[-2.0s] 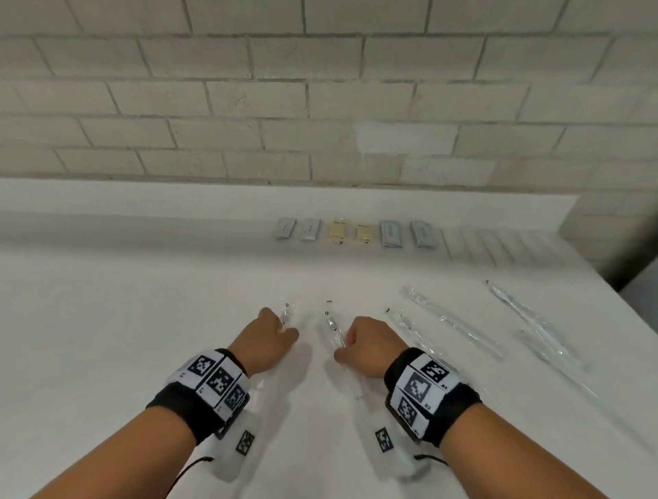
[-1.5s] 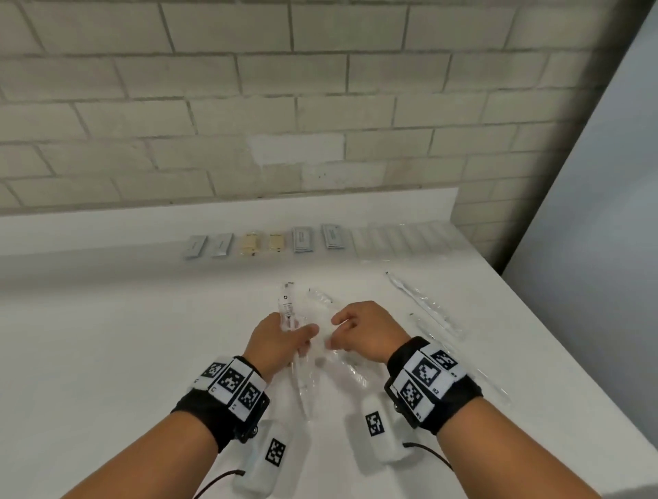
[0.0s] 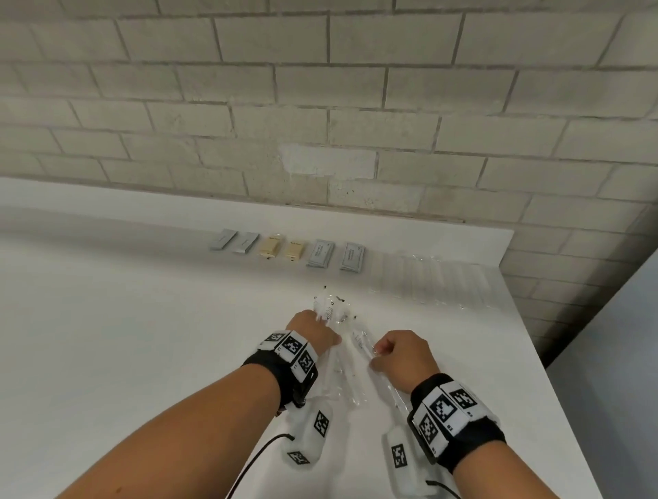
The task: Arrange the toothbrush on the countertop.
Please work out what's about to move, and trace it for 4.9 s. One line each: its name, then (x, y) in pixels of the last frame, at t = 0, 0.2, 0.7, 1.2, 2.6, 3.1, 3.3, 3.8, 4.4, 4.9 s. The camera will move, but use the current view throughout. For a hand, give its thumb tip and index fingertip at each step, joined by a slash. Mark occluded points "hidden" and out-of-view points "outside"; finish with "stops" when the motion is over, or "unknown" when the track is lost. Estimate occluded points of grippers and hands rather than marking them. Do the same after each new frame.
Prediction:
toothbrush in clear wrapper: (331, 350) (323, 353) (226, 298) (123, 257) (129, 249) (117, 245) (120, 242) (111, 241) stops
toothbrush in clear wrapper: (376, 365) (358, 360) (255, 303) (156, 263) hidden (175, 234) stops
left hand: (338, 331)/(316, 326) (340, 342)/(325, 336) (252, 288)/(251, 281) (149, 254)/(146, 246) (143, 230)/(143, 231) (124, 245)/(132, 241) (125, 242)/(133, 238) (111, 240)/(124, 237) stops
right hand: (376, 366)/(374, 358) (359, 364)/(360, 356) (251, 296)/(254, 290) (160, 260)/(163, 255) (145, 244)/(155, 238) (121, 259)/(135, 252) (108, 266)/(115, 261) (124, 257)/(134, 249) (118, 257)/(131, 249) (115, 259)/(124, 249)

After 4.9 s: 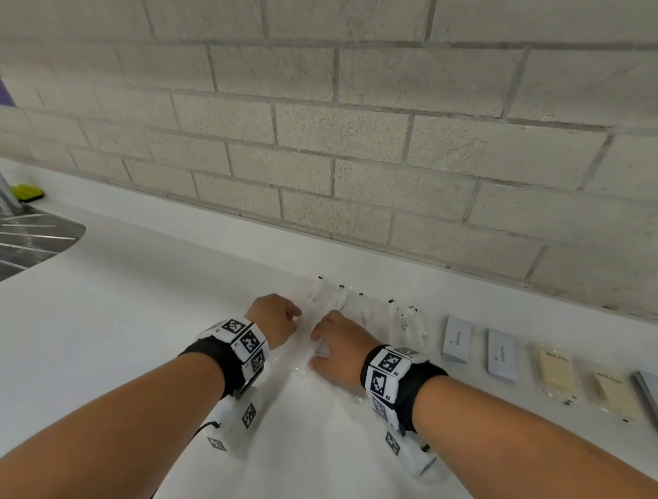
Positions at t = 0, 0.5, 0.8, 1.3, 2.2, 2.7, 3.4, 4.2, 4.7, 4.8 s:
toothbrush in clear wrapper: hidden hidden hidden hidden (413, 354) (415, 362) (402, 353) (398, 349) (391, 345) (391, 346)
toothbrush in clear wrapper: (414, 334) (414, 334) (414, 334) (414, 334) (427, 367) (431, 367) (433, 366) (427, 368) stops
left hand: (292, 315)/(298, 306) (297, 314)/(305, 305) (337, 320)/(338, 308) (334, 351)/(350, 330) (406, 353)/(395, 342) (422, 367)/(411, 377) (397, 358)/(395, 335) (397, 364)/(399, 343) (397, 372)/(393, 348) (396, 372)/(394, 346)
right hand: (309, 361)/(311, 336) (313, 357)/(310, 331) (364, 330)/(363, 320) (366, 368)/(363, 347) (430, 364)/(427, 362) (430, 380)/(421, 365) (426, 382)/(436, 358) (426, 396)/(415, 361) (405, 372)/(420, 355) (405, 374)/(425, 354)

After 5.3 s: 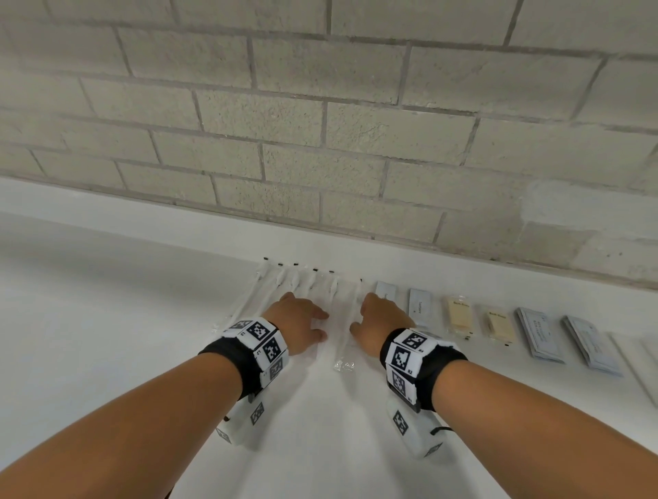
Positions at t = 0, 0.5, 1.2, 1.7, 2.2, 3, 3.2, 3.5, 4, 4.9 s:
toothbrush in clear wrapper: (352, 324) (347, 320) (346, 321) (350, 321) (347, 311) stops
left hand: (328, 329)/(329, 309) (329, 330)/(327, 310) (324, 327)/(325, 308) (327, 328)/(331, 306) (303, 306)/(308, 294) (282, 325)/(287, 308) (279, 323)/(284, 307) (283, 323)/(287, 306) (253, 291)/(262, 286) (225, 304)/(236, 294)
right hand: (356, 323)/(361, 314) (336, 349)/(340, 324) (338, 349)/(340, 319) (339, 352)/(338, 319) (331, 335)/(328, 309) (289, 339)/(302, 320) (292, 342)/(301, 312) (288, 334)/(297, 309) (279, 319)/(288, 299) (244, 331)/(259, 306)

